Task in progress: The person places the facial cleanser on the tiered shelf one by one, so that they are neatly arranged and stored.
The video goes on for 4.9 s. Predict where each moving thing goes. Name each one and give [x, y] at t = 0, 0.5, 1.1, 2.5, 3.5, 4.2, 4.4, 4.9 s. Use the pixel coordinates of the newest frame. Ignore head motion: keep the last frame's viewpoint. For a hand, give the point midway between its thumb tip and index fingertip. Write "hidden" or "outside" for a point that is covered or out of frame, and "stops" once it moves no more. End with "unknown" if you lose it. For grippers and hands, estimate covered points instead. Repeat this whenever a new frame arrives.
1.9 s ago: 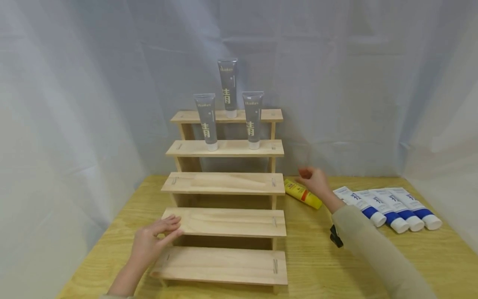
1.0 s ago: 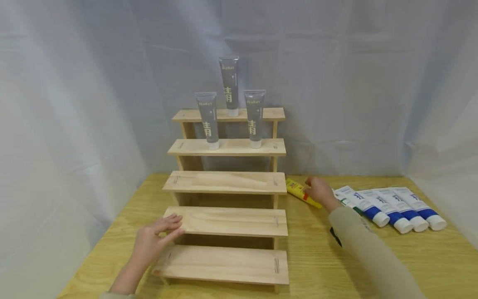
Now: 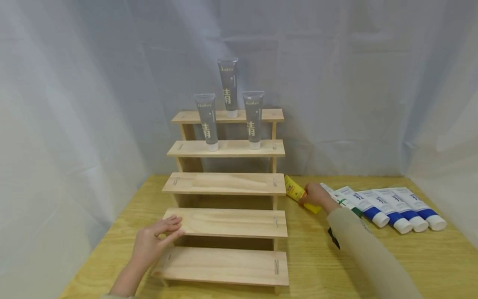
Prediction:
yellow facial cleanser tube: [302, 194] [303, 191] [309, 181] [305, 165] [264, 156] [229, 158] [221, 159] [208, 159]
right hand: [294, 197] [296, 194] [302, 185] [295, 171] [256, 163] [223, 166] [215, 166] [204, 166]

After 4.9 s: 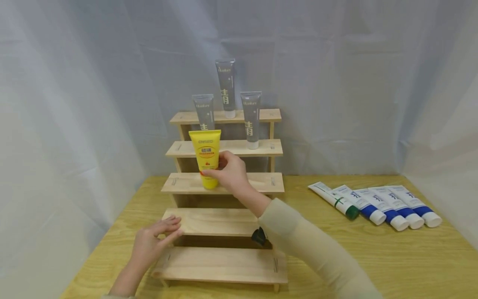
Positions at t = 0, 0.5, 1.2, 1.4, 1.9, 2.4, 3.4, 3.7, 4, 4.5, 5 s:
right hand: [203, 166] [198, 166] [199, 165] [203, 164] [223, 169] [252, 176] [319, 190] [328, 191] [332, 190] [332, 192] [328, 196]

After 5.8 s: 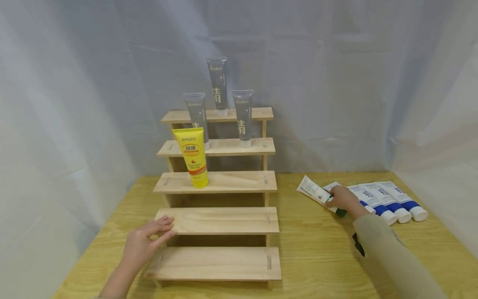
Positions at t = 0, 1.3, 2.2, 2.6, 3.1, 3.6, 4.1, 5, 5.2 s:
white cleanser tube with green cap: [322, 196] [321, 181] [306, 156] [287, 146] [260, 146] [248, 149] [245, 152] stops
right hand: [318, 199] [315, 188] [296, 166] [278, 159] [254, 158] [243, 159] [239, 162] [242, 162] [248, 164]

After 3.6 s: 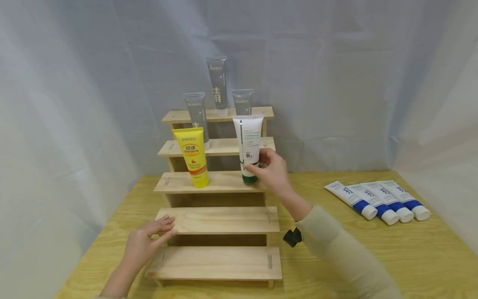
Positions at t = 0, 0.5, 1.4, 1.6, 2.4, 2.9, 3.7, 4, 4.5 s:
right hand: [243, 159] [240, 161] [242, 162] [248, 163] [286, 175] [310, 180] [340, 185] [343, 188] [347, 194]

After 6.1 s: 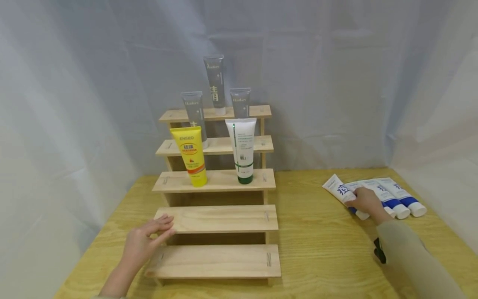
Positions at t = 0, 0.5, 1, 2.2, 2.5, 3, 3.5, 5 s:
white and blue cleanser tube: [345, 195] [341, 191] [335, 191] [298, 192] [288, 190] [264, 191] [236, 193] [183, 199]
right hand: [340, 200] [336, 196] [329, 195] [290, 196] [280, 196] [256, 197] [231, 200] [183, 204]

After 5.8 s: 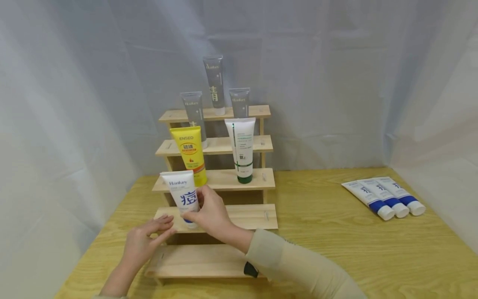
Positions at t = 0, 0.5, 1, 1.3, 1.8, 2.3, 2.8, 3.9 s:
right hand: [184, 202] [191, 200] [221, 199] [238, 198] [266, 199] [296, 192] [326, 182] [359, 190]

